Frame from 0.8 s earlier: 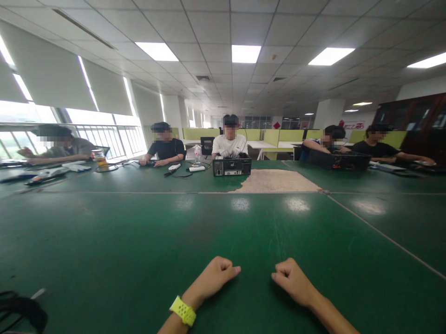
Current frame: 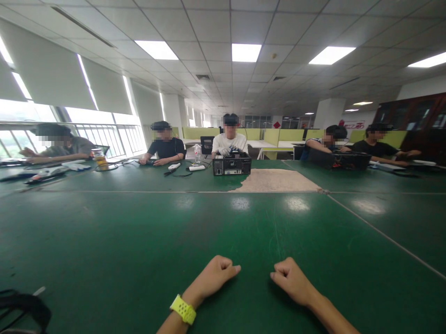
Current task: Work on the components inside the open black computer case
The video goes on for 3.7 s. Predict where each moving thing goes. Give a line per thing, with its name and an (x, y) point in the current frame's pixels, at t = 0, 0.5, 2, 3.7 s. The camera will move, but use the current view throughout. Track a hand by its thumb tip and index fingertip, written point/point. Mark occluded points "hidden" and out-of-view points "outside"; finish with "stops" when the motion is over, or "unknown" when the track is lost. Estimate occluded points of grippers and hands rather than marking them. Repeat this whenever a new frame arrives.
left hand: (241, 267)/(225, 277) (241, 267)/(225, 277) (241, 266)/(225, 276) (247, 292)/(248, 277)

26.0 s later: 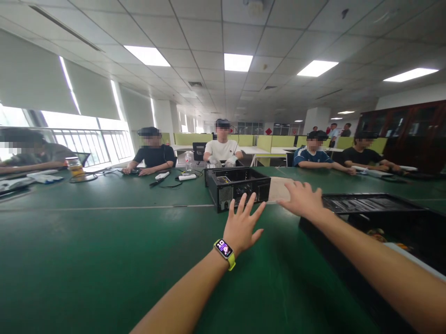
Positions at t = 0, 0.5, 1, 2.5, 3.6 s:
open black computer case with blue motherboard: (383, 241) (383, 259) (382, 293) (307, 302) (307, 302)
left hand: (266, 232)/(267, 204) (246, 238)/(250, 213) (313, 210)/(306, 200) unknown

